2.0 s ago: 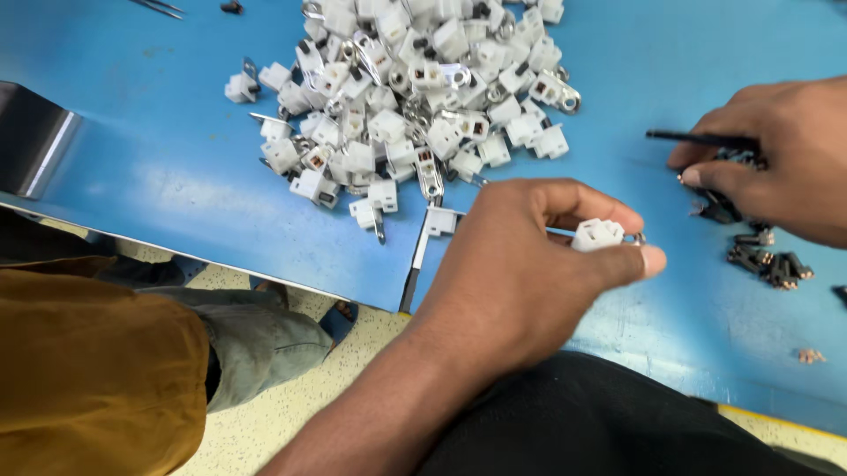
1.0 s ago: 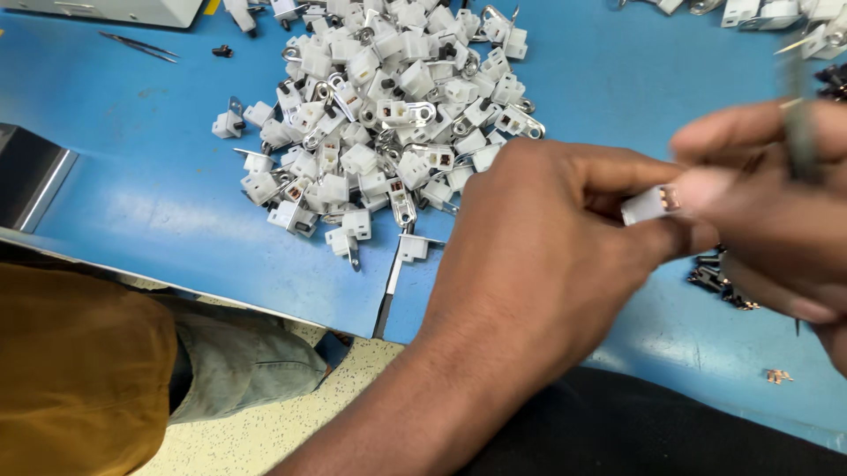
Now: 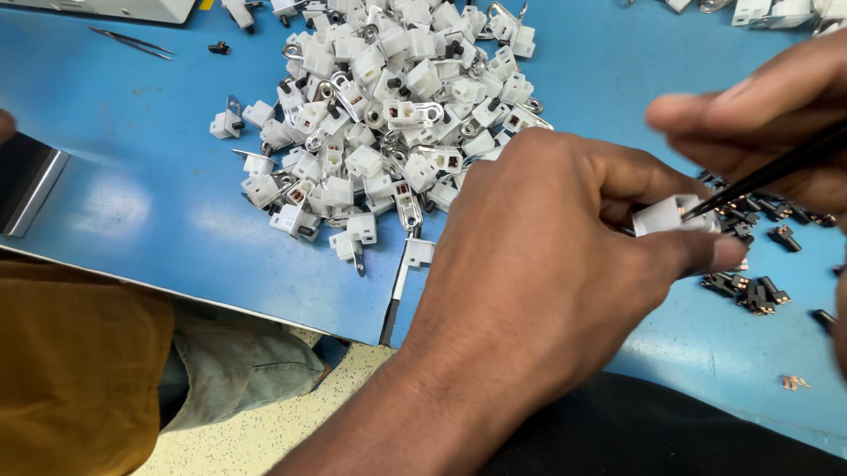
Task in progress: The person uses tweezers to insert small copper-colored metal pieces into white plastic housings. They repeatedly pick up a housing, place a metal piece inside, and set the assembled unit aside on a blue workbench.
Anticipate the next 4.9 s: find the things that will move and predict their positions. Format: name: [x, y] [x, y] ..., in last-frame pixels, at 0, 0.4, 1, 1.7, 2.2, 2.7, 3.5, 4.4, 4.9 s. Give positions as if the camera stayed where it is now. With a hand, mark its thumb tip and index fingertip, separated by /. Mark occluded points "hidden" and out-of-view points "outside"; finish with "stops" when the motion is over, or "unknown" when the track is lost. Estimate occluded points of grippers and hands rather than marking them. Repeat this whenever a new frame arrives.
black tweezers: [770, 172] [814, 164] [786, 162] [737, 224] [748, 238] [704, 218] [750, 173] [748, 245] [654, 265]
white plastic housing: [672, 218] [650, 204] [667, 209] hidden hidden hidden hidden hidden hidden
black insert with copper contacts: hidden hidden hidden hidden hidden [618, 234] [662, 246] [628, 286] hidden
left hand: [744, 257]/[705, 223] [696, 244]/[642, 216] [687, 255]/[631, 214] [614, 190]/[593, 147] [657, 238]/[652, 246] [625, 256]/[620, 234] [666, 269]/[652, 244] [628, 289]/[568, 256] [593, 61]/[568, 42]
right hand: [711, 161]/[693, 120] [776, 137]/[754, 96] [694, 214]/[683, 175] [696, 256]/[705, 226] [667, 254]/[670, 235] [669, 245]/[678, 233] [708, 221]/[677, 229] [644, 265]/[632, 244] [619, 268]/[621, 247]

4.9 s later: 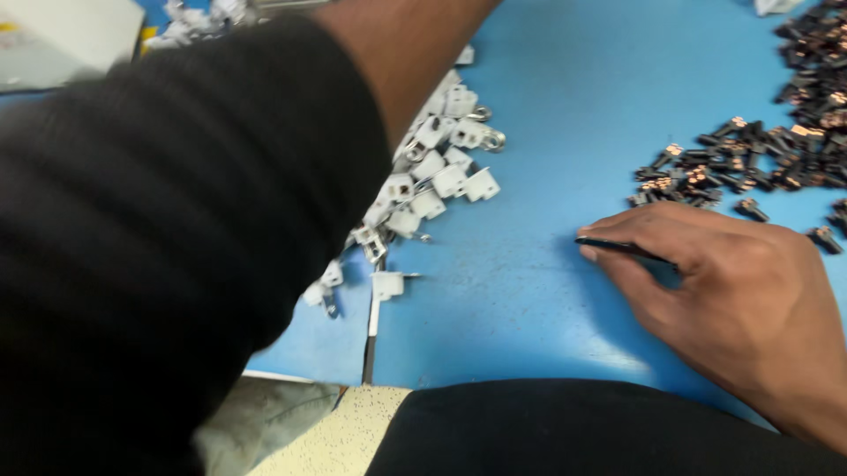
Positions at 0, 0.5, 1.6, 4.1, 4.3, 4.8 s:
black tweezers: [633, 251] [649, 243] [748, 78] hidden hidden hidden
left hand: [542, 51]/[513, 37] outside [599, 184]/[572, 154] [360, 113]/[353, 88] [358, 135]/[356, 112] [355, 124]/[354, 101]
right hand: [599, 259]/[598, 238] [609, 241]/[609, 222] [695, 111]/[658, 72] outside [753, 79]/[728, 56] [707, 69]/[703, 34]

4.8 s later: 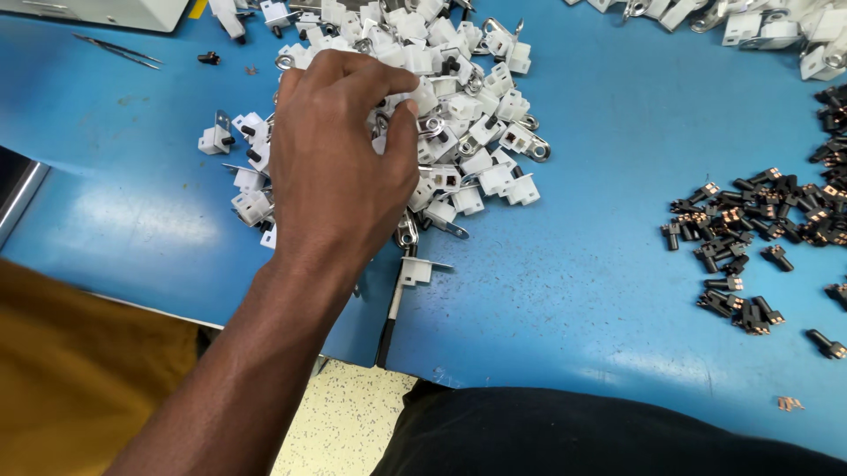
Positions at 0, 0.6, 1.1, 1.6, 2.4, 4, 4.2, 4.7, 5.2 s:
black tweezers: hidden hidden [762, 88] [699, 210] [846, 199] hidden hidden [694, 198] [794, 116]
white plastic housing: hidden hidden [658, 111] [579, 247] [627, 234] [599, 123] [607, 141] [589, 188] [629, 191]
black insert with copper contacts: hidden hidden hidden hidden [645, 217] [619, 104] [625, 123] [637, 150] [648, 175]
left hand: [402, 110]/[405, 87] [519, 68]/[511, 40] [675, 140]/[615, 89] [613, 268]/[597, 236] [666, 266]/[634, 218] [633, 154]/[622, 99] [645, 165]/[631, 111] [640, 214]/[621, 148] [663, 236]/[633, 176]
right hand: [748, 119]/[748, 85] [663, 69]/[681, 28] [652, 158]/[684, 98] [669, 234]/[674, 208] [736, 222]/[718, 199] unknown

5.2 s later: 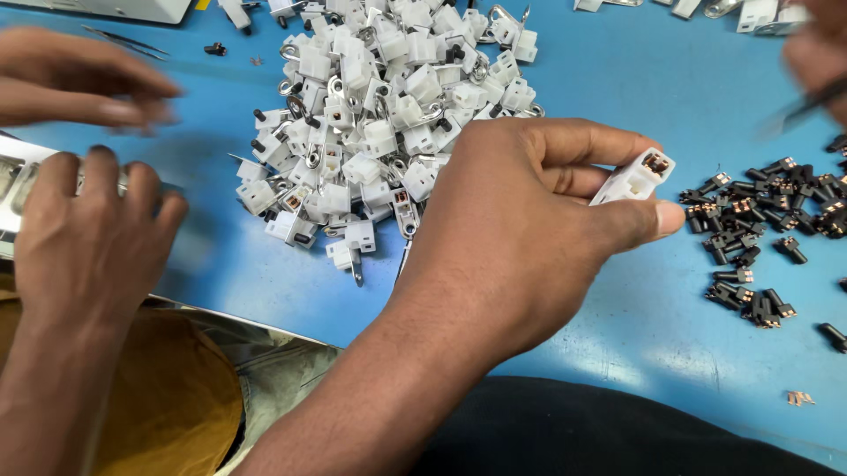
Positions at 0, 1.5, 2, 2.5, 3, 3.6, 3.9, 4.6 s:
black tweezers: [810, 103] [796, 121] [756, 83] [715, 45] [790, 182] outside outside outside
white plastic housing: [635, 180] [582, 149] hidden hidden hidden hidden hidden hidden
white plastic housing: hidden hidden hidden [625, 102] [670, 236] [656, 227] [620, 248] [556, 370]
black insert with copper contacts: hidden hidden hidden hidden hidden [721, 180] [696, 184] [569, 368]
left hand: [670, 226]/[640, 165] [601, 177]/[579, 126] [359, 70]/[336, 40] [656, 148]/[627, 70] [650, 277]/[662, 232] [668, 245]/[678, 206] [673, 294]/[614, 243] [620, 466]/[573, 373]
right hand: [799, 53]/[757, 44] [814, 108]/[781, 101] [627, 20]/[633, 10] [667, 86]/[650, 99] [718, 204]/[723, 186] [748, 190]/[741, 185] [731, 193]/[705, 177] [801, 190]/[747, 167]

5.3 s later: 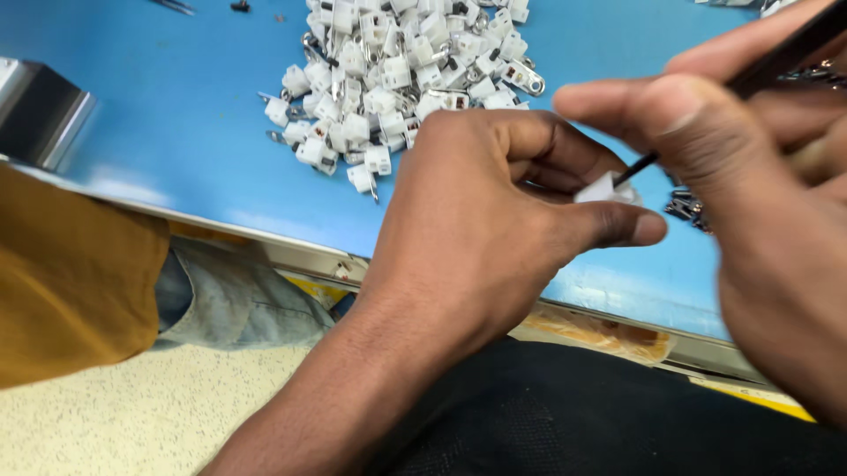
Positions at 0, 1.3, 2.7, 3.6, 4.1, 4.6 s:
black tweezers: [748, 82] [736, 147] [659, 128] [675, 71] [691, 11] [633, 16]
white plastic housing: hidden [518, 165] [568, 169] [535, 93] [558, 99] [533, 113]
black insert with copper contacts: hidden hidden hidden hidden [562, 92] [541, 103]
left hand: [656, 215]/[607, 187] [550, 184]/[537, 169] [605, 190]/[587, 172] [557, 113]/[553, 111] [591, 122]/[568, 123] [564, 126]/[540, 120]
right hand: [657, 77]/[598, 99] [654, 170]/[646, 182] [650, 165]/[670, 153] [574, 84]/[587, 72] [704, 9]/[644, 20] outside/[596, 12]

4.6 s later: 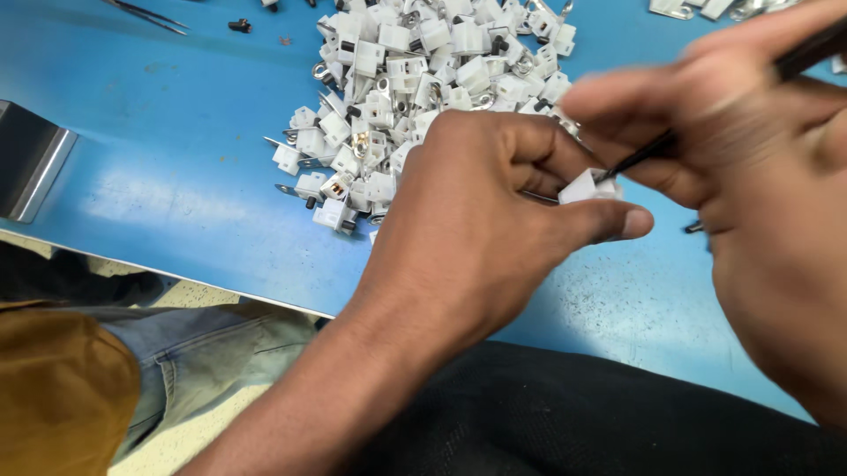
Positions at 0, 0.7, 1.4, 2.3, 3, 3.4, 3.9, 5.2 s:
black tweezers: [728, 99] [742, 57] [723, 190] [805, 105] [748, 117] [764, 168] [780, 220] [807, 123]
white plastic housing: hidden [647, 97] [600, 215] [629, 197] [523, 155] hidden hidden hidden
white plastic housing: hidden hidden hidden hidden hidden hidden [601, 223] [613, 198]
left hand: [629, 213]/[595, 194] [520, 126]/[494, 75] [626, 251]/[604, 221] [667, 234]/[632, 196] [547, 173]/[536, 153] [369, 57]/[336, 18] [612, 231]/[605, 218] [653, 232]/[630, 207]
right hand: [758, 73]/[672, 77] [667, 122]/[678, 114] [685, 216]/[699, 205] [785, 94]/[735, 71] [771, 34]/[729, 53] [638, 7]/outside [680, 234]/[704, 216] [832, 76]/[769, 53]

